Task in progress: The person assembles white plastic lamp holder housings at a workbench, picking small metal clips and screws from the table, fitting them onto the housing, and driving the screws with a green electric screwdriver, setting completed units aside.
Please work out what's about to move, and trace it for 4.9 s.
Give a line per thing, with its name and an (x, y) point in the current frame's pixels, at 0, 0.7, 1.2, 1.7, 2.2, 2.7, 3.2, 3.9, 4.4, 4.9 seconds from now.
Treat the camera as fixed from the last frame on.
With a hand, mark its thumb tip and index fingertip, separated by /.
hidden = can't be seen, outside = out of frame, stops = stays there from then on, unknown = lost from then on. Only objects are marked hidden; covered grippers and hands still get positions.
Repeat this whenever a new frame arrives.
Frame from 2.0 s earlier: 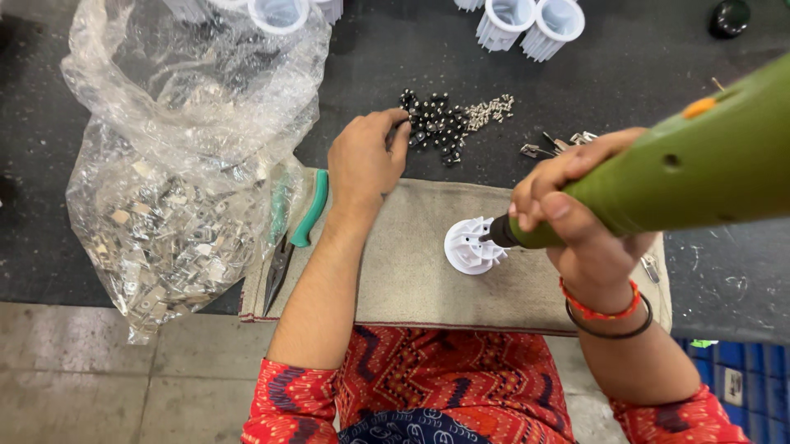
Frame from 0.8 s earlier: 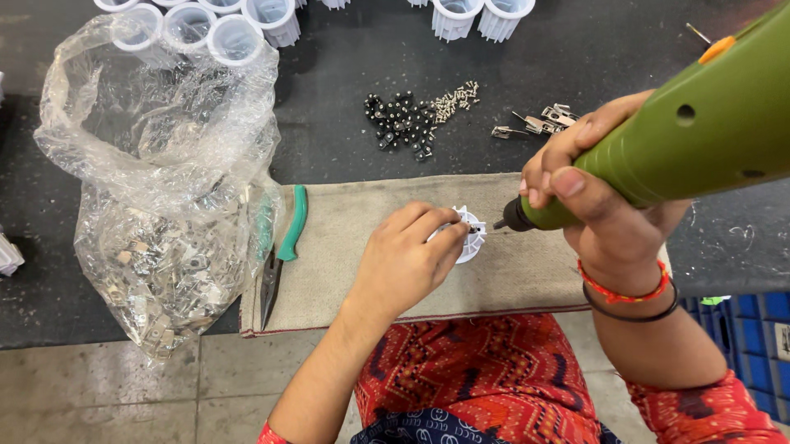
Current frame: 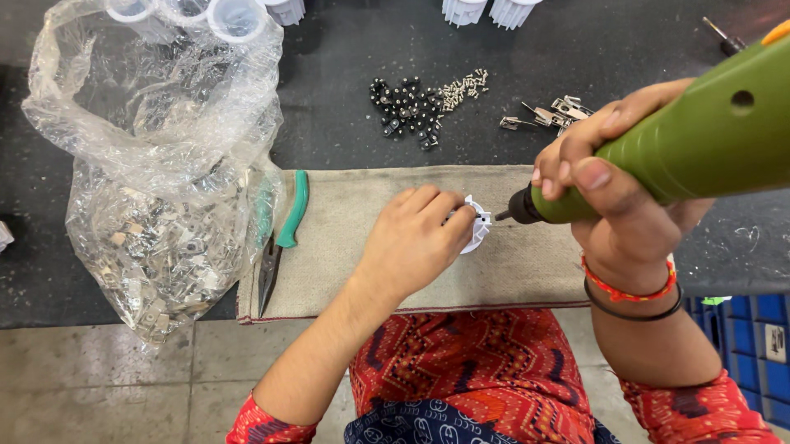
green electric screwdriver: (685, 142) (675, 147) (668, 145) (656, 150) (642, 151) (670, 141) (719, 53) (593, 108) (598, 103) (648, 67)
white plastic lamp holder housing: (469, 224) (471, 226) (472, 225) (471, 227) (473, 227) (489, 281) (469, 224) (466, 220) (477, 217) (468, 221)
small black terminal block: hidden hidden hidden (475, 218) (477, 217) (501, 289) (466, 214) (471, 215) hidden hidden
left hand: (467, 230)/(467, 217) (461, 236)/(465, 217) (464, 236)/(469, 216) (461, 235)/(466, 222) (468, 230)/(467, 222) (473, 247)/(461, 201) (492, 245)/(456, 189) (472, 243)/(462, 204) (474, 220)/(470, 210) (452, 220)/(449, 217)
right hand: (591, 161)/(620, 136) (580, 161)/(613, 133) (574, 160)/(605, 134) (568, 159)/(598, 136) (556, 158)/(590, 134) (611, 142)/(651, 109) (682, 52)/(701, 27) (611, 43)/(570, 60) (607, 48)/(597, 64) (625, 87)/(628, 60)

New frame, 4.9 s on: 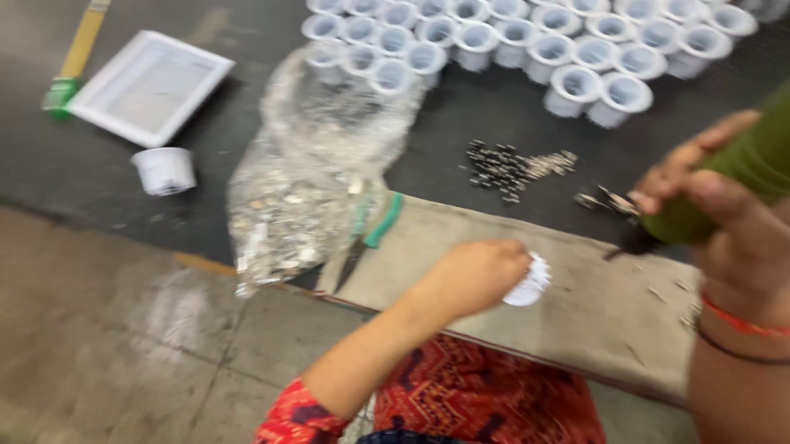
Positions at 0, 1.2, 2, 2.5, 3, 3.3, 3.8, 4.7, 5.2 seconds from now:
green electric screwdriver: (728, 179) (777, 162) (768, 173) (765, 182) (759, 184) (759, 188) (751, 194) (729, 224) (720, 226)
small black terminal block: hidden (472, 258) (514, 268) (516, 270) (539, 277) hidden hidden (536, 280) (540, 281)
left hand: (512, 275)/(510, 272) (471, 254)/(469, 234) (525, 287)/(526, 275) (522, 288)/(522, 277) (527, 288)/(524, 279) (524, 286)/(525, 276) (516, 292)/(518, 284) (522, 291)/(521, 284) (523, 287)/(525, 284)
right hand: (703, 190)/(710, 170) (661, 204)/(681, 173) (665, 210)/(685, 180) (663, 212)/(682, 184) (657, 218)/(676, 188) (656, 220)/(676, 189) (649, 224)/(669, 192) (618, 236)/(645, 213) (615, 239)/(639, 217)

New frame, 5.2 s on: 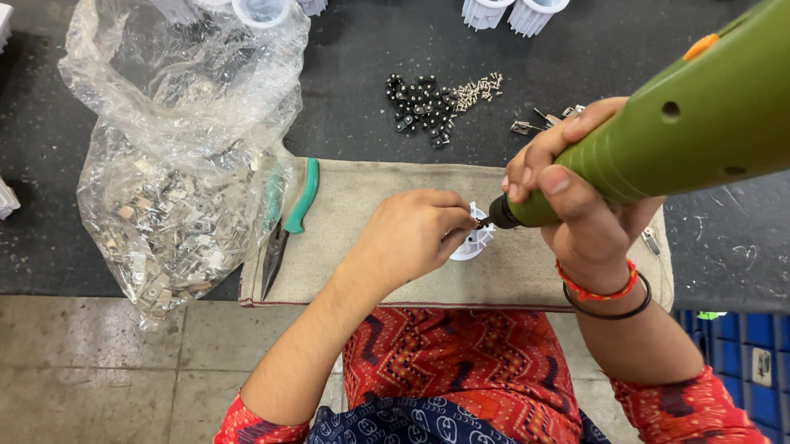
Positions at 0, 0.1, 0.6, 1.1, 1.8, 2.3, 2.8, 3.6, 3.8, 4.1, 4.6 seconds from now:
green electric screwdriver: (660, 138) (661, 141) (662, 118) (652, 128) (632, 121) (693, 88) (663, 112) (579, 36) outside outside outside
white plastic lamp holder housing: (469, 234) (470, 234) (470, 232) (469, 228) (475, 228) (458, 225) (450, 231) (432, 235) (433, 232) (433, 225) (439, 225)
left hand: (464, 233)/(466, 229) (464, 233)/(466, 229) (471, 235)/(468, 219) (489, 252)/(460, 199) (492, 253)/(463, 199) (451, 261)/(438, 201) (462, 257)/(449, 204) (447, 258)/(428, 180) (457, 260)/(420, 177) (464, 240)/(420, 178) (464, 241)/(426, 180)
right hand: (553, 172)/(575, 141) (548, 172)/(573, 141) (553, 158)/(580, 125) (555, 153)/(584, 123) (541, 157)/(565, 124) (630, 110)/(652, 73) (532, 171)/(554, 136) (468, 166)/(471, 151) (482, 160)/(476, 144) (545, 150)/(528, 105) (487, 66)/(484, 39)

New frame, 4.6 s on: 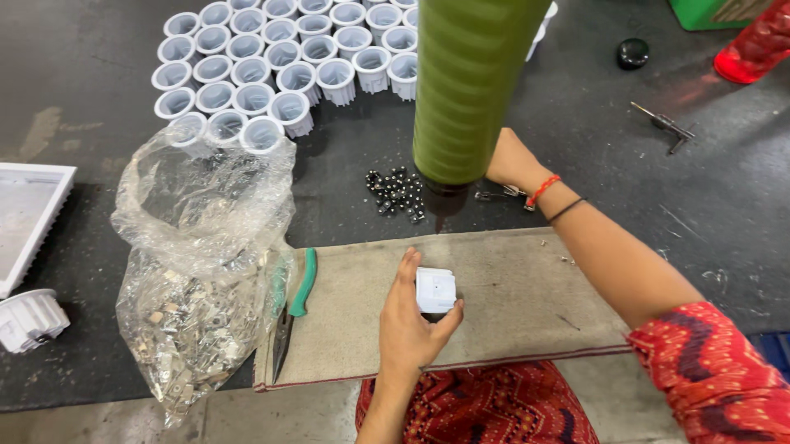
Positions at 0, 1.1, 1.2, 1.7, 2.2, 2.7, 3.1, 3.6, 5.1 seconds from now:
white plastic lamp holder housing: (434, 291) (432, 287) (431, 287) (435, 287) (441, 289) (440, 292) (444, 290) (448, 289) (455, 282)
metal spring clip: hidden (487, 268) (484, 281) (496, 284) (457, 278) (441, 285) (447, 292) (450, 294) hidden
left hand: (457, 303)/(413, 253) (455, 301)/(410, 249) (458, 298)/(408, 248) (458, 298)/(412, 249) (464, 305)/(421, 251) (464, 315)/(429, 252) (459, 299)/(440, 255) (463, 297)/(443, 251) (477, 292)/(451, 244)
right hand: (450, 152)/(444, 131) (481, 265)/(489, 259) (480, 275)/(491, 266) (514, 294)/(503, 276) (469, 292)/(469, 270) (451, 301)/(452, 285) (473, 263)/(466, 258) (486, 173)/(473, 150) (474, 274)/(468, 268)

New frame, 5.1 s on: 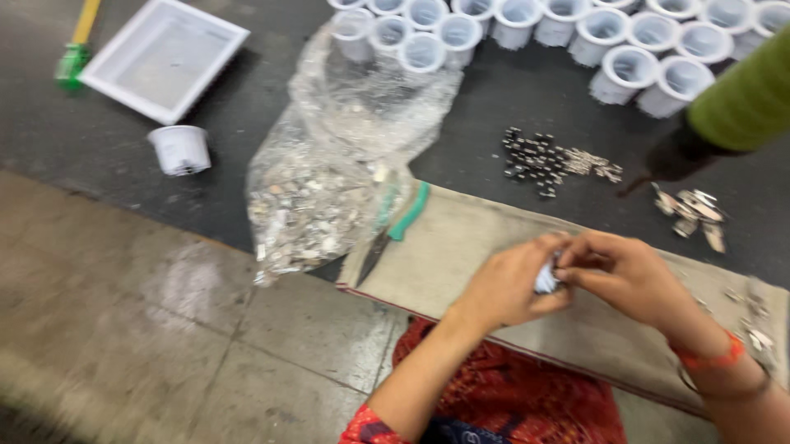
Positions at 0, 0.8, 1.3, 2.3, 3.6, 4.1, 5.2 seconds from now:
green electric screwdriver: (734, 105) outside outside outside outside outside outside
white plastic lamp holder housing: (548, 275) (549, 277) (555, 277) (575, 286) (549, 280) (545, 283) (522, 270)
metal spring clip: hidden (551, 280) (558, 281) (575, 291) hidden hidden hidden
left hand: (567, 294)/(562, 236) (565, 291)/(558, 235) (571, 293)/(561, 238) (591, 301)/(576, 245) (567, 305)/(540, 238) (563, 302)/(536, 240) (538, 286)/(521, 230)
right hand: (567, 276)/(563, 267) outside (726, 231)/(767, 217) (714, 267)/(772, 254) (697, 242)/(743, 221) (625, 256)/(671, 234) (736, 169)/(717, 162)

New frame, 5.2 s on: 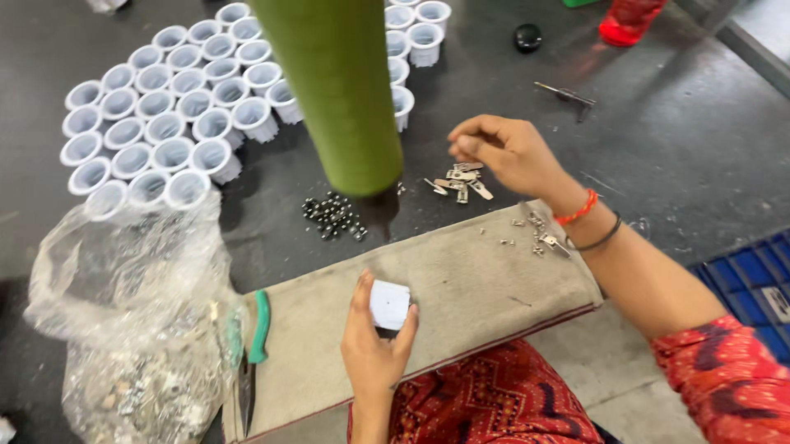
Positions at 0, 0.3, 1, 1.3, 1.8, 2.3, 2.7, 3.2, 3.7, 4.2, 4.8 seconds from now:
white plastic lamp holder housing: (389, 305) (391, 302) (404, 287) (404, 286) (400, 296) (401, 298) (396, 298) (402, 297) stops
metal spring clip: (436, 187) (437, 184) (441, 261) (439, 257) (405, 289) (402, 291) (400, 291) (407, 297) (407, 297) hidden hidden
left hand: (411, 307)/(366, 275) (412, 305)/(366, 272) (425, 293)/(376, 259) (426, 293)/(376, 259) (422, 301)/(376, 265) (426, 308)/(379, 262) (417, 303)/(388, 264) (418, 299)/(387, 264) (420, 297)/(388, 267) (422, 303)/(388, 264) (423, 296)/(386, 261)
right hand: (464, 144)/(454, 144) (439, 194)/(443, 181) (455, 273)/(452, 261) (447, 271)/(438, 248) (415, 304)/(406, 282) (413, 304)/(407, 288) (417, 293)/(411, 286) (408, 189)/(406, 184) (409, 197)/(392, 171) (416, 299)/(407, 291) (420, 280)/(414, 274)

